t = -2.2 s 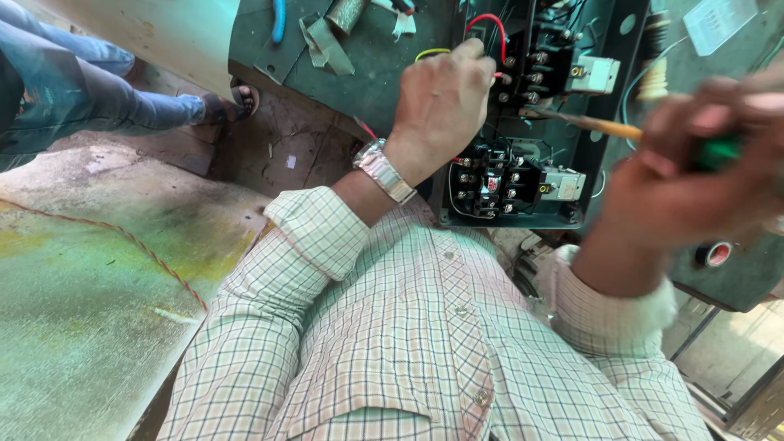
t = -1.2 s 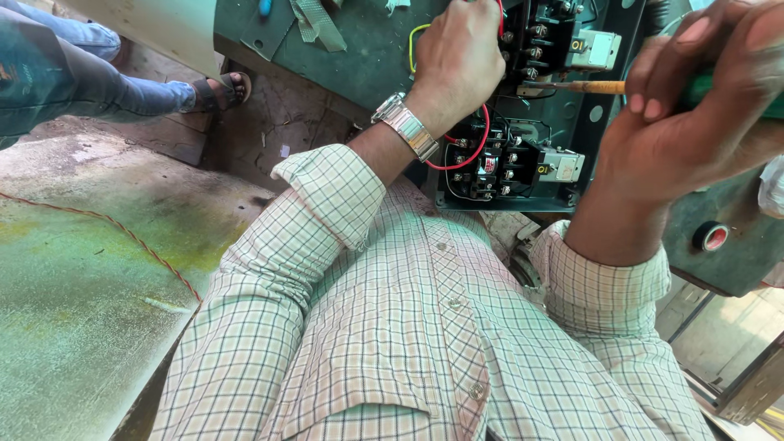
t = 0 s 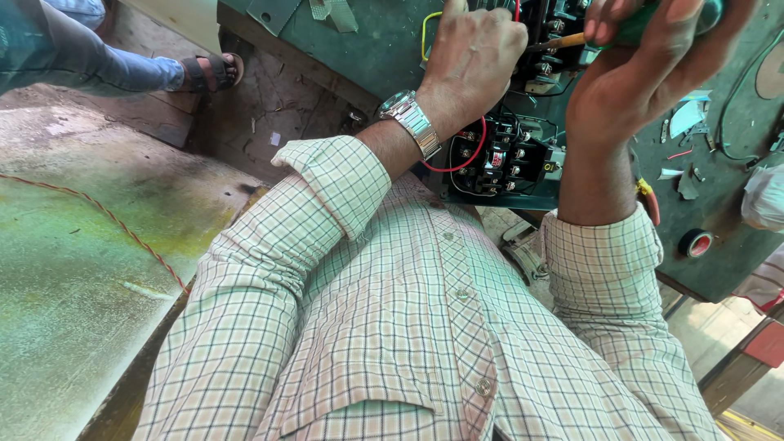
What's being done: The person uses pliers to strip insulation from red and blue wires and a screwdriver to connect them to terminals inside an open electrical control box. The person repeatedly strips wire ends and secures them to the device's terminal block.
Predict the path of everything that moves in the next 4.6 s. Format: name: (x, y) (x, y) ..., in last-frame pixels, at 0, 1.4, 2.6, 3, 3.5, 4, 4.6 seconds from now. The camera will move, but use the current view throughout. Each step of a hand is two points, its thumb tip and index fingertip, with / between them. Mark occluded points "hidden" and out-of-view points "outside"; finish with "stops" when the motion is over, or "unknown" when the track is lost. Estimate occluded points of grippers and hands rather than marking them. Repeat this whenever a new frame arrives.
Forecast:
red wire piece: (479, 147) (474, 143) (473, 147) (477, 146) (471, 146) (471, 142) (463, 138)
left hand: (509, 38)/(510, 50) (503, 48)/(506, 43) (501, 55)/(507, 48) (507, 55)/(517, 45) (503, 49)/(509, 46) (495, 53)/(501, 51) (497, 54)/(499, 62)
right hand: (681, 32)/outside (602, 48)/(638, 9) (598, 64)/(644, 15) (601, 62)/(642, 20) (605, 50)/(646, 5) (607, 53)/(650, 7) (610, 52)/(645, 11)

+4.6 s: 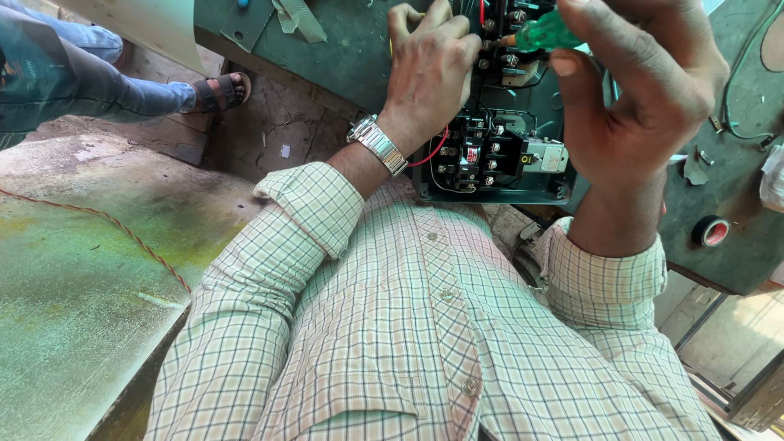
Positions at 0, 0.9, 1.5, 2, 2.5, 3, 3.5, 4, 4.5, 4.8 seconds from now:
green-handled screwdriver: (527, 38) (511, 42) (494, 29) (516, 31) (532, 32) (514, 44) (503, 56) (500, 47) (505, 52) (511, 45)
left hand: (464, 55)/(467, 62) (465, 53)/(470, 54) (468, 50)/(470, 51) (468, 53)/(474, 49) (476, 60)/(487, 43) (475, 56)/(485, 51) (472, 55)/(480, 45) (475, 60)/(478, 53) (476, 65)/(482, 56) (476, 72)/(482, 57)
right hand: (549, 45)/(569, 2) (539, 27)/outside (533, 25)/outside (528, 34)/outside (562, 49)/(575, 7) (542, 39)/(543, 16) (530, 68)/(515, 41) (546, 48)/(520, 17) (544, 46)/(512, 21) (517, 26)/(524, 7)

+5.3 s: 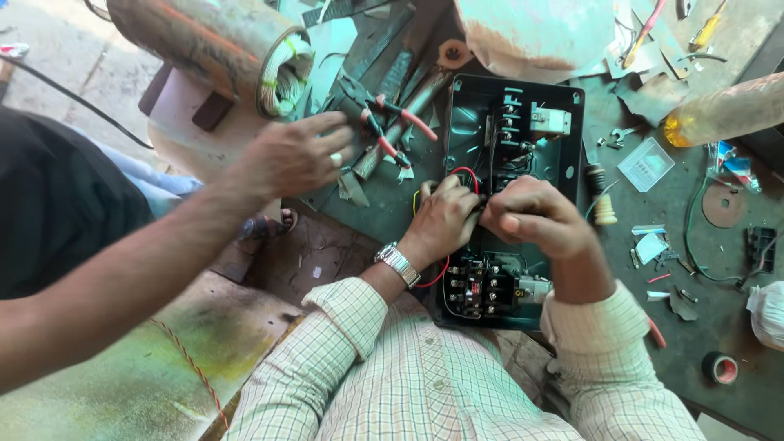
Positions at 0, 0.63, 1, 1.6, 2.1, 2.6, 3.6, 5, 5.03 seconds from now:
left hand: (476, 216)/(474, 210) (471, 226)/(479, 214) (475, 223)/(479, 214) (472, 219)/(475, 211) (466, 218)/(474, 210) (465, 217)/(476, 209) (470, 219)/(474, 210) (472, 230)/(478, 218) (471, 232)/(477, 219)
right hand: (510, 221)/(520, 232) (516, 196)/(502, 205) (518, 189)/(508, 210) (494, 211)/(505, 222) (533, 172)/(523, 204) (497, 205)/(498, 222) (509, 203)/(499, 203) (488, 238)/(493, 221) (484, 242)/(488, 217)

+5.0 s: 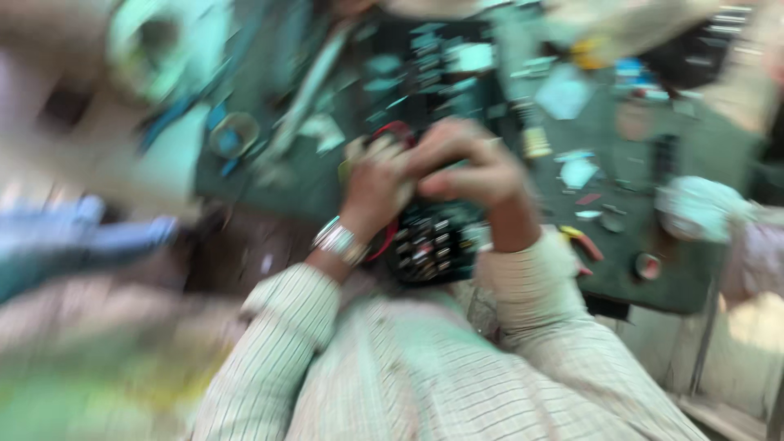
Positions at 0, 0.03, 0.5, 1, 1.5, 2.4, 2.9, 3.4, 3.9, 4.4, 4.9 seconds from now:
green-handled screwdriver: hidden hidden hidden hidden hidden hidden hidden hidden (527, 236) (463, 254) (463, 254)
red wire piece: (387, 239) (387, 238) (386, 246) (383, 251) (382, 250) (390, 249) (394, 246) (411, 174) (388, 199) (366, 203) (405, 182)
left hand: (407, 180)/(411, 165) (407, 181)/(411, 166) (408, 187)/(406, 179) (408, 189)/(402, 165) (406, 185)/(411, 152) (416, 180)/(416, 142) (427, 180)/(425, 152) (405, 210)/(404, 165) (380, 251)/(370, 240) (366, 216)/(373, 219) (388, 216)/(382, 185)
right hand: (422, 199)/(423, 179) (419, 203)/(417, 176) (428, 167)/(432, 176) (419, 142)/(418, 148) (412, 167)/(397, 161) (408, 148)/(393, 135) (417, 144)/(400, 136) (515, 136)/(478, 139) (572, 219)/(542, 225) (429, 252)/(429, 226) (437, 240)/(433, 208)

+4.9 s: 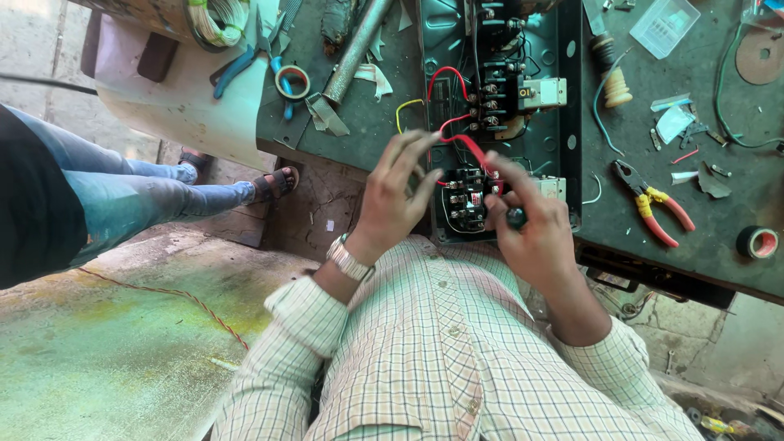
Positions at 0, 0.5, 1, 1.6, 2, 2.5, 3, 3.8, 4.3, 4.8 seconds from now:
green-handled screwdriver: (516, 217) (521, 225) (506, 183) (490, 182) (475, 188) (535, 139) (522, 88) (551, 89) (551, 183) (487, 176)
red wire piece: (458, 137) (462, 157) (449, 172) (436, 150) (440, 148) (434, 152) (427, 151) stops
left hand: (438, 172)/(434, 139) (438, 155)/(454, 142) (440, 167)/(451, 154) (447, 178)/(449, 166) (442, 191)/(447, 178) (444, 196)/(449, 184) (437, 200)/(442, 185) (438, 192)/(428, 187) (428, 177)/(427, 168) (436, 185)/(440, 172)
right hand: (488, 201)/(487, 166) (506, 216)/(500, 198) (473, 172)/(469, 164) (463, 174)/(464, 165) (450, 187)/(463, 184) (440, 130)/(442, 114) (434, 120)/(437, 104) (439, 89)/(456, 71) (450, 192)/(453, 181) (451, 190)/(461, 186)

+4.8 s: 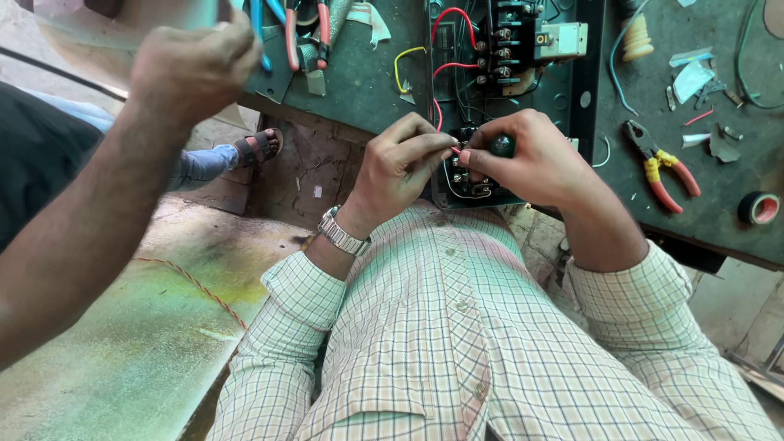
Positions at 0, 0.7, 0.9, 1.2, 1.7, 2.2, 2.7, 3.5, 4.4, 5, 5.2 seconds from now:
green-handled screwdriver: (502, 146) (551, 151) (575, 181) (561, 151) (563, 194) (510, 167) (503, 160) (501, 158) (481, 161) (477, 156) (477, 156)
left hand: (447, 154)/(452, 139) (448, 157)/(444, 158) (454, 161)/(447, 155) (447, 164)/(451, 148) (438, 160)/(442, 163) (436, 164)/(438, 165) (431, 158)/(434, 163) (433, 158)/(437, 160) (436, 159)/(436, 159) (437, 166)/(441, 146) (440, 164)/(445, 141)
right hand: (463, 161)/(472, 156) (502, 149)/(509, 139) (471, 173)/(470, 157) (481, 174)/(464, 159) (683, 212)/(630, 205) (567, 160)/(544, 148) (585, 160)/(550, 121) (568, 171)/(546, 121) (483, 206)/(486, 153) (487, 175)/(491, 157) (487, 190)/(501, 158)

